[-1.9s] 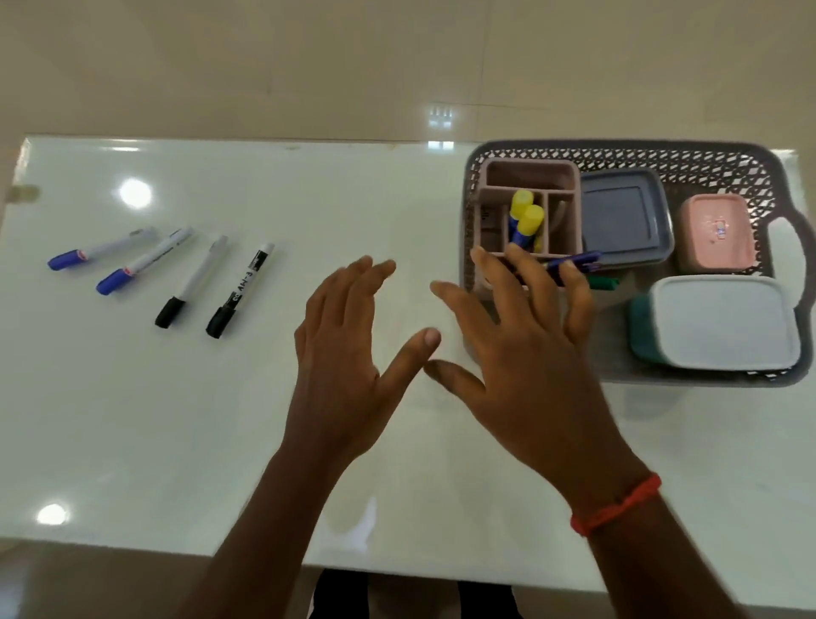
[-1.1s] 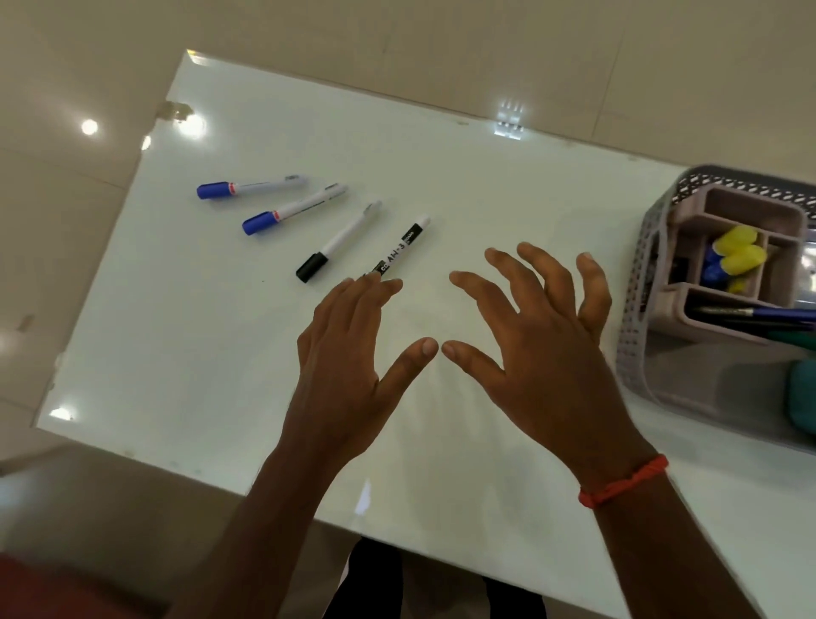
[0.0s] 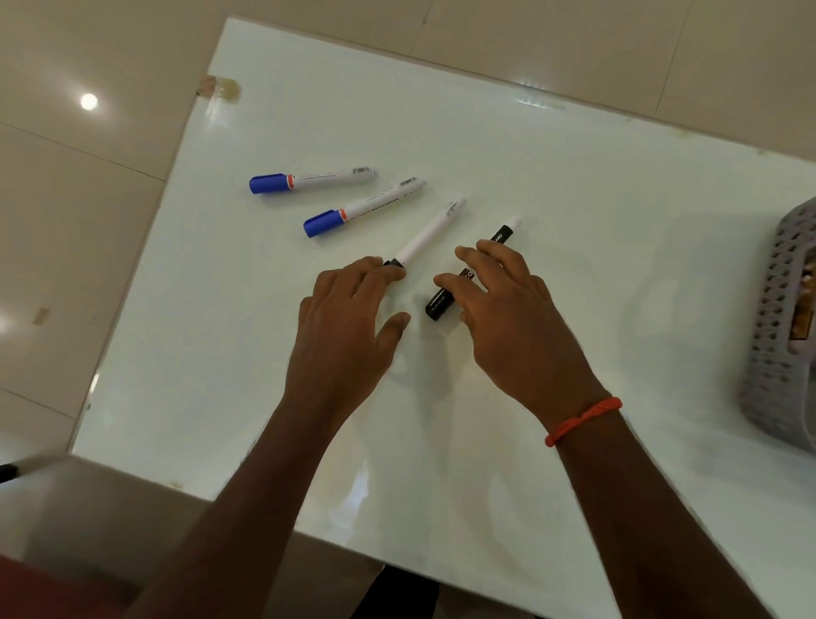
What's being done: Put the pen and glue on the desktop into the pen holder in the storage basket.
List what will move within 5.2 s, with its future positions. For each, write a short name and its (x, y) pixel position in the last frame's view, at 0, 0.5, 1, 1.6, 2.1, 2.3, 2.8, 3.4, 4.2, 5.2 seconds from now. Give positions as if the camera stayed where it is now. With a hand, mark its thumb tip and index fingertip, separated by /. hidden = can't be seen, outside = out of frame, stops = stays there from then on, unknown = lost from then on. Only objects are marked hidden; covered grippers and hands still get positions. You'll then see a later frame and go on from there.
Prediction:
white marker with black cap: (421, 240) (436, 258) (558, 244) outside outside outside outside outside stops
black-capped marker with black printed label: (472, 271) (492, 306) (713, 259) outside outside outside outside outside stops
left hand: (406, 314)/(397, 268) (398, 288)/(409, 274) (560, 236)/(563, 212) outside outside outside outside outside (695, 290)/(713, 247) (324, 202)/(307, 148)
right hand: (477, 314)/(446, 279) (491, 315)/(493, 299) (708, 277)/(729, 213) outside outside outside outside outside outside (389, 222)/(403, 183)

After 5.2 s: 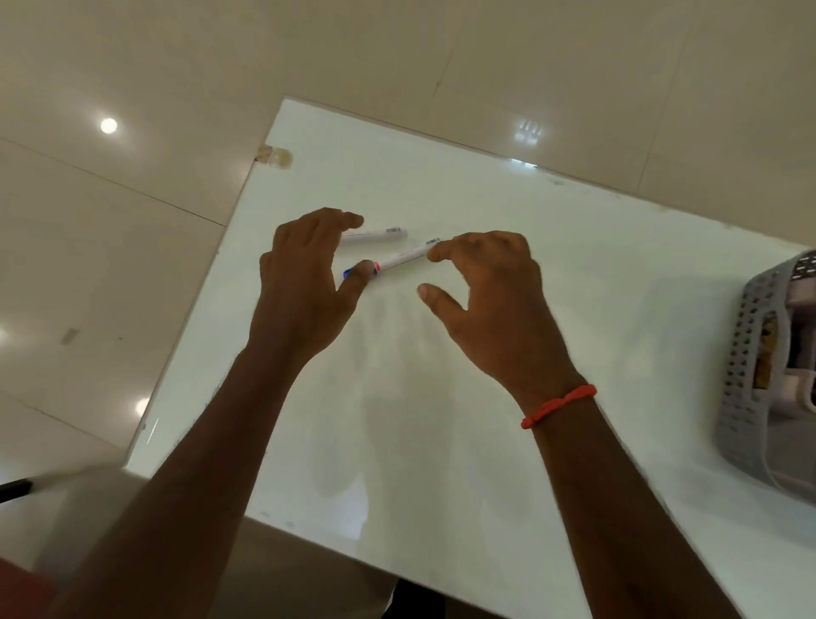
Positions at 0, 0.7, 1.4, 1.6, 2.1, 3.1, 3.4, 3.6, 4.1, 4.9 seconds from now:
white marker with blue cap: (357, 236) (356, 251) (419, 261) (491, 267) outside outside outside stops
white marker with blue cap: (395, 260) (391, 302) (539, 304) (618, 312) outside outside outside outside stops
gray perforated storage basket: (780, 376) (780, 376) (780, 376) (780, 376) (780, 376) (780, 376) (780, 376) (780, 376) (780, 376) outside
left hand: (367, 263)/(356, 221) (317, 266)/(322, 248) (409, 262)/(410, 237) (493, 261)/(491, 232) outside outside outside outside outside/(807, 325) outside/(773, 332)
right hand: (423, 285)/(434, 253) (396, 307)/(382, 293) (532, 298)/(542, 239) (622, 305)/(637, 247) outside outside outside outside outside outside

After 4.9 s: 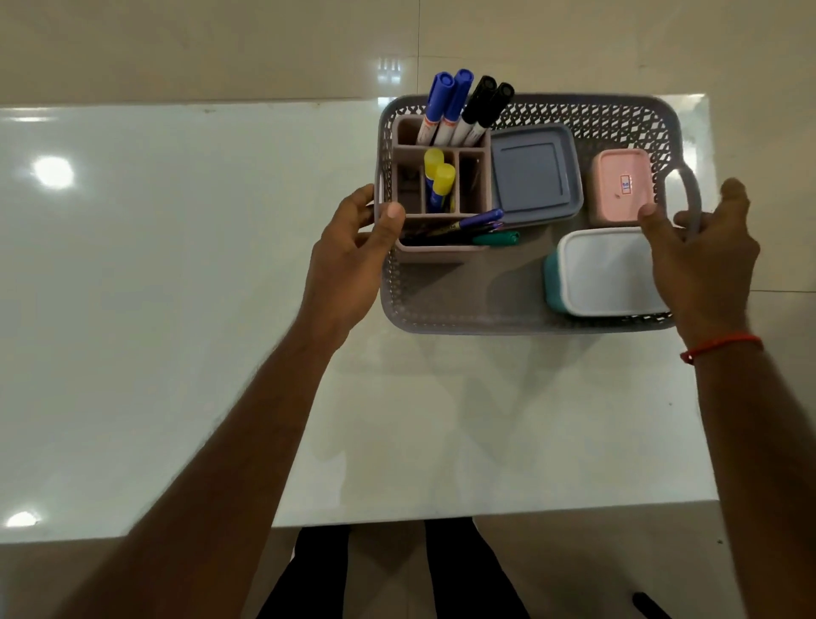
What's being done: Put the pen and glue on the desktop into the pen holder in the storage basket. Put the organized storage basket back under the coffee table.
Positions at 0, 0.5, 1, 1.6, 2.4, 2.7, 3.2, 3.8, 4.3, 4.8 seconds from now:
white marker with black cap: (471, 112) (347, 221) (270, 273) (184, 237) hidden hidden hidden hidden hidden hidden
black-capped marker with black printed label: (488, 115) (362, 223) (284, 276) (196, 236) hidden hidden hidden hidden hidden hidden
white marker with blue cap: (433, 109) (305, 222) (224, 277) (75, 242) hidden hidden hidden hidden hidden hidden
white marker with blue cap: (453, 107) (327, 217) (245, 271) (135, 232) hidden hidden hidden hidden hidden hidden
gray perforated storage basket: (535, 213) (428, 308) (364, 355) (344, 359) hidden hidden hidden hidden hidden hidden
left hand: (391, 202)/(379, 189) (269, 297)/(261, 298) (191, 341)/(195, 364) (81, 331)/(101, 389) unknown
right hand: (643, 206)/(713, 186) (575, 298)/(582, 282) (514, 339)/(525, 345) (548, 320)/(554, 338) unknown

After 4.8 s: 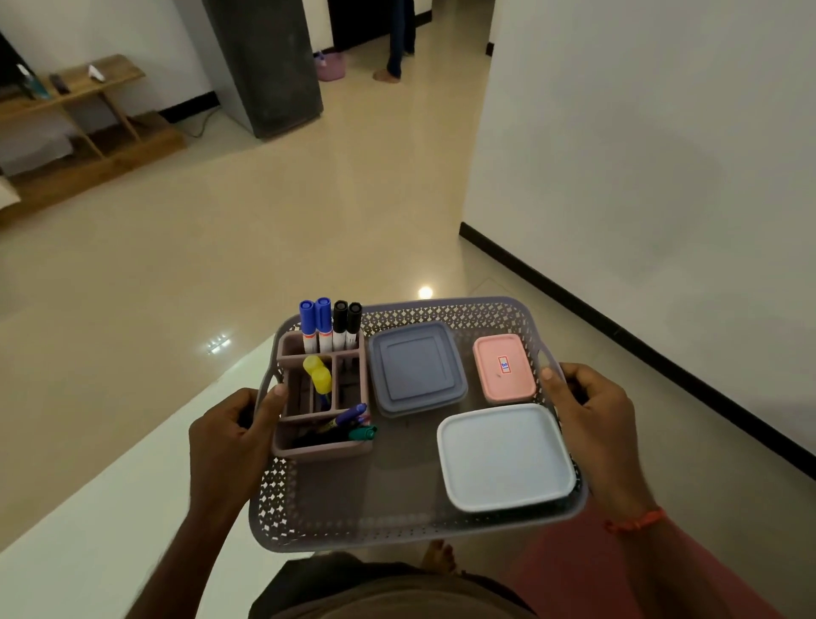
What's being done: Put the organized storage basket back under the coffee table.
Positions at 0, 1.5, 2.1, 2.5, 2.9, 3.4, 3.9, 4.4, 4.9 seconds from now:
white marker with black cap: (339, 325) (538, 192) (506, 158) (464, 132) (429, 119) (410, 84) (355, 69) (307, 52) (269, 44)
black-capped marker with black printed label: (353, 325) (548, 193) (513, 158) (471, 131) (435, 116) (415, 82) (359, 67) (311, 51) (271, 42)
white marker with blue cap: (309, 327) (519, 192) (490, 160) (449, 135) (417, 124) (402, 88) (348, 73) (300, 57) (266, 48)
white marker with blue cap: (324, 324) (529, 191) (498, 158) (457, 133) (422, 120) (406, 85) (351, 71) (303, 54) (267, 46)
gray perforated storage basket: (416, 420) (603, 252) (568, 203) (528, 162) (492, 140) (467, 95) (411, 79) (361, 56) (316, 43)
left hand: (275, 387)/(276, 420) (497, 245)/(498, 260) (482, 207)/(486, 220) (453, 179)/(457, 187) (429, 157)/(438, 167) (419, 118)/(428, 121) (363, 103)/(373, 110) (318, 88)/(333, 92) (290, 72)/(305, 69)
right hand: (548, 370)/(540, 377) (709, 220)/(700, 224) (637, 162)/(629, 169) (583, 117)/(577, 126) (528, 96)/(524, 104) (483, 59)/(480, 65) (425, 43)/(422, 46) (371, 17)/(375, 31) (315, 17)/(320, 23)

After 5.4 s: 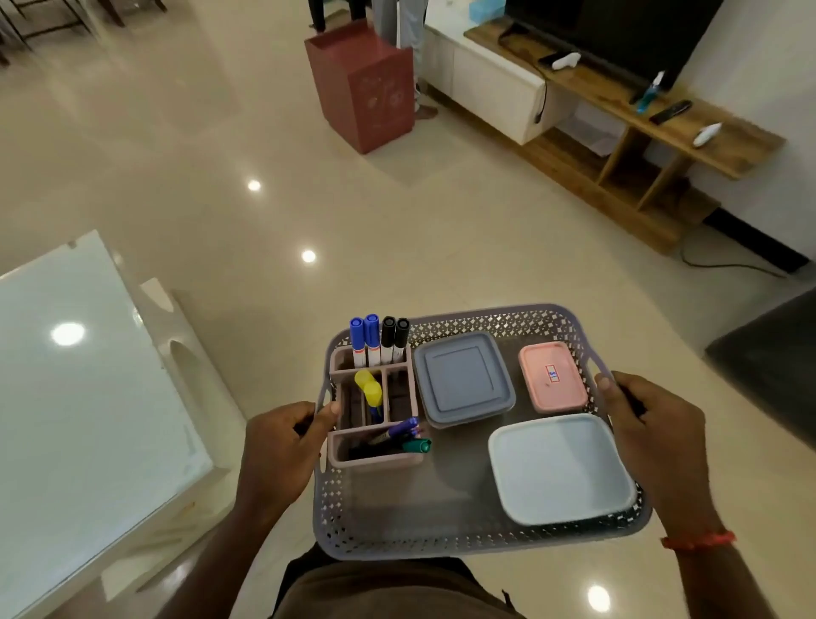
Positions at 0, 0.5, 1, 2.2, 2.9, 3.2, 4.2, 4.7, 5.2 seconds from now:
white marker with black cap: (386, 340) (402, 224) (406, 166) (358, 97) (338, 86) (307, 110) (201, 196) (144, 221) (127, 306)
black-capped marker with black printed label: (400, 341) (414, 224) (415, 164) (363, 93) (339, 82) (307, 106) (192, 187) (135, 214) (121, 295)
white marker with blue cap: (358, 342) (378, 226) (387, 171) (348, 105) (339, 93) (309, 119) (209, 203) (152, 227) (130, 317)
white marker with blue cap: (372, 340) (390, 224) (396, 168) (353, 100) (337, 89) (307, 114) (202, 202) (145, 226) (126, 314)
gray perforated storage basket: (474, 429) (475, 289) (481, 201) (426, 96) (388, 69) (355, 88) (228, 152) (177, 177) (165, 244)
left hand: (333, 403)/(328, 436) (356, 270)/(361, 299) (384, 211)/(387, 241) (376, 131)/(378, 143) (375, 110)/(383, 118) (349, 133)/(358, 138) (249, 200)/(260, 201) (193, 192)/(208, 233) (229, 254)/(197, 313)
right hand: (605, 378)/(594, 389) (579, 242)/(572, 248) (549, 150)/(544, 162) (442, 48)/(441, 53) (369, 29)/(369, 32) (329, 48)/(330, 50) (205, 122)/(177, 119) (166, 150)/(121, 153) (174, 184)/(115, 213)

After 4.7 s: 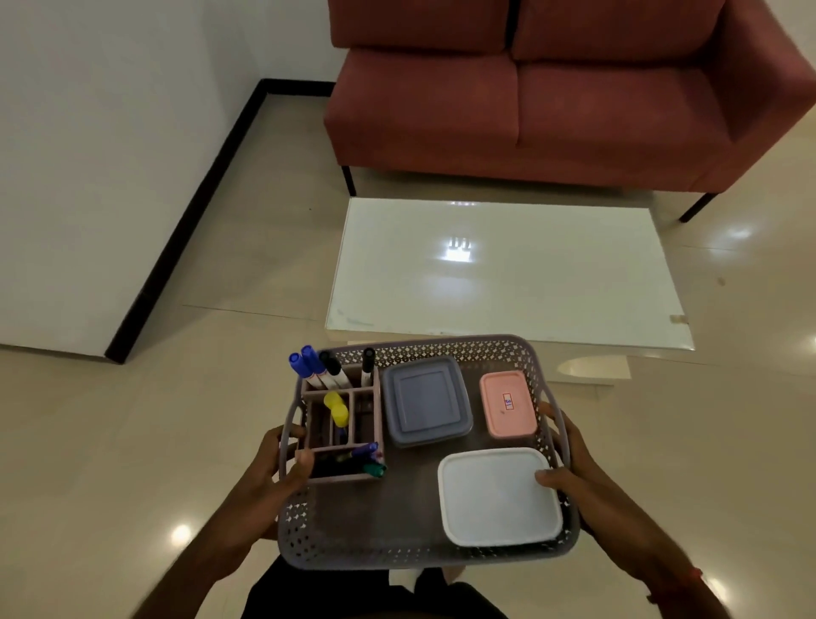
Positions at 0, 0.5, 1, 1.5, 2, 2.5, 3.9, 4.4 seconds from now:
white marker with black cap: (335, 369) (314, 315) (329, 325) (358, 353) (368, 368) (383, 369) hidden hidden
black-capped marker with black printed label: (367, 366) (338, 315) (350, 326) (373, 354) (381, 369) (390, 368) hidden hidden
white marker with blue cap: (305, 371) (289, 312) (308, 321) (341, 349) (357, 366) (368, 365) hidden hidden
white marker with blue cap: (318, 366) (299, 310) (316, 320) (348, 349) (362, 365) (373, 365) hidden hidden
gray perforated storage basket: (427, 451) (378, 381) (381, 377) (397, 390) (401, 397) (407, 394) (413, 356) (416, 348)
left hand: (308, 447)/(312, 431) (290, 437)/(292, 368) (308, 412)/(301, 357) (347, 407)/(337, 374) (366, 405)/(354, 384) (375, 397)/(365, 383) (377, 360)/(374, 362) (380, 348)/(378, 347)
right hand: (538, 473)/(542, 405) (453, 443)/(469, 355) (452, 411)/(461, 370) (453, 412)/(458, 385) (442, 418)/(448, 398) (445, 411)/(449, 395) (444, 376)/(448, 377) (448, 357)/(452, 356)

